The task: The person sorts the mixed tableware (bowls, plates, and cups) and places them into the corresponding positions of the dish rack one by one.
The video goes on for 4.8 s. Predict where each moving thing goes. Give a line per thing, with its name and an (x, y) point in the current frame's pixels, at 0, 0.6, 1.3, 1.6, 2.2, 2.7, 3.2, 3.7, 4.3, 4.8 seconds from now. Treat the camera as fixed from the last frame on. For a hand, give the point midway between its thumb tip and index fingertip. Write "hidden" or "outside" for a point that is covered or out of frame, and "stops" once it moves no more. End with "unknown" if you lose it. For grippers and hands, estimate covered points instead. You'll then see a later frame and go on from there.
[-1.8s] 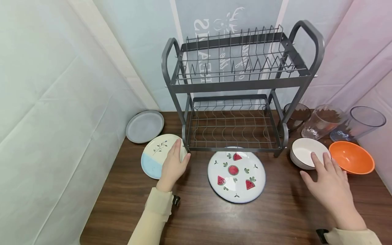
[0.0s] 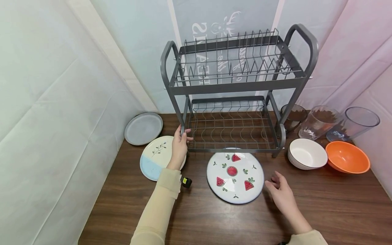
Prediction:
white plate with watermelon pattern: (235, 176) (235, 176) (235, 176) (235, 176) (235, 176) (236, 176) (235, 176) (234, 179) (231, 181) (231, 186)
right hand: (277, 178) (272, 176) (269, 179) (268, 181) (267, 182) (267, 185) (268, 186) (264, 191) (257, 195) (257, 198)

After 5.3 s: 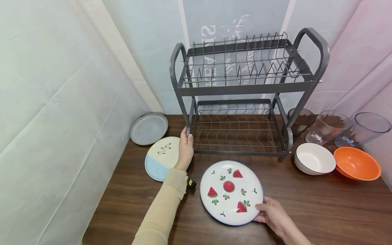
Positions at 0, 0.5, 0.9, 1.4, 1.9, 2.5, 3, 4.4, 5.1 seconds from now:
white plate with watermelon pattern: (232, 193) (235, 194) (243, 195) (240, 190) (236, 187) (235, 180) (231, 176) (215, 163) (215, 159)
left hand: (191, 130) (191, 131) (192, 138) (200, 152) (204, 162) (212, 177) (208, 178) (194, 173) (192, 161)
right hand: (258, 205) (264, 207) (272, 210) (270, 203) (268, 199) (265, 194) (261, 188) (300, 135) (293, 125)

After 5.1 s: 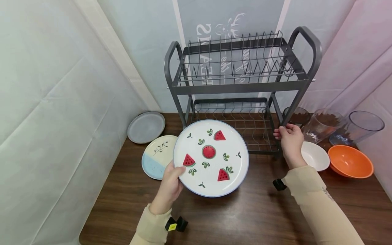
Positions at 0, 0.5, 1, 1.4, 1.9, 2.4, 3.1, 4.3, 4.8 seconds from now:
white plate with watermelon pattern: (211, 158) (205, 139) (200, 121) (189, 103) (167, 75) (159, 50) (153, 38) (160, 34) (169, 32)
left hand: (188, 160) (179, 135) (171, 117) (158, 101) (135, 76) (128, 53) (128, 40) (140, 32) (153, 32)

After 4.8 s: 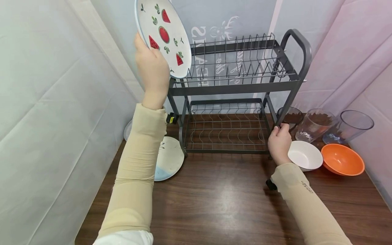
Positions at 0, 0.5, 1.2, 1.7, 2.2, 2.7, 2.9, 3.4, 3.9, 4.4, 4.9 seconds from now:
white plate with watermelon pattern: (164, 35) (174, 36) stops
left hand: (147, 34) (163, 40) (167, 40) (165, 41) (165, 41) (164, 39) (164, 40) (161, 39) (162, 38) (167, 44) (165, 57)

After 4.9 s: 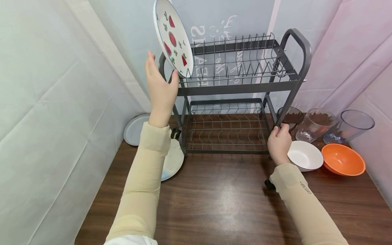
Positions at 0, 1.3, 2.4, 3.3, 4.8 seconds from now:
cream and blue plate with leaf sprig: (170, 159) (170, 159) (170, 159) (170, 159) (161, 156)
left hand: (164, 57) (151, 112) (139, 154) (141, 169) (142, 178)

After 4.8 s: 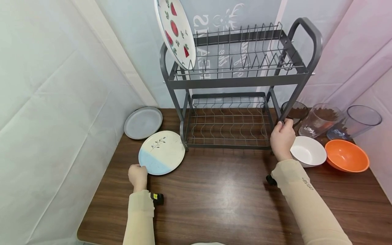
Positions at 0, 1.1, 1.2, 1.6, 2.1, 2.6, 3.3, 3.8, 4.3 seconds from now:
cream and blue plate with leaf sprig: (162, 152) (160, 151) (159, 150) (160, 149) (160, 150) (160, 151) (149, 145) (148, 137) (150, 133)
left hand: (143, 173) (141, 162) (141, 160) (145, 159) (148, 162) (147, 163) (138, 161) (133, 155) (133, 153)

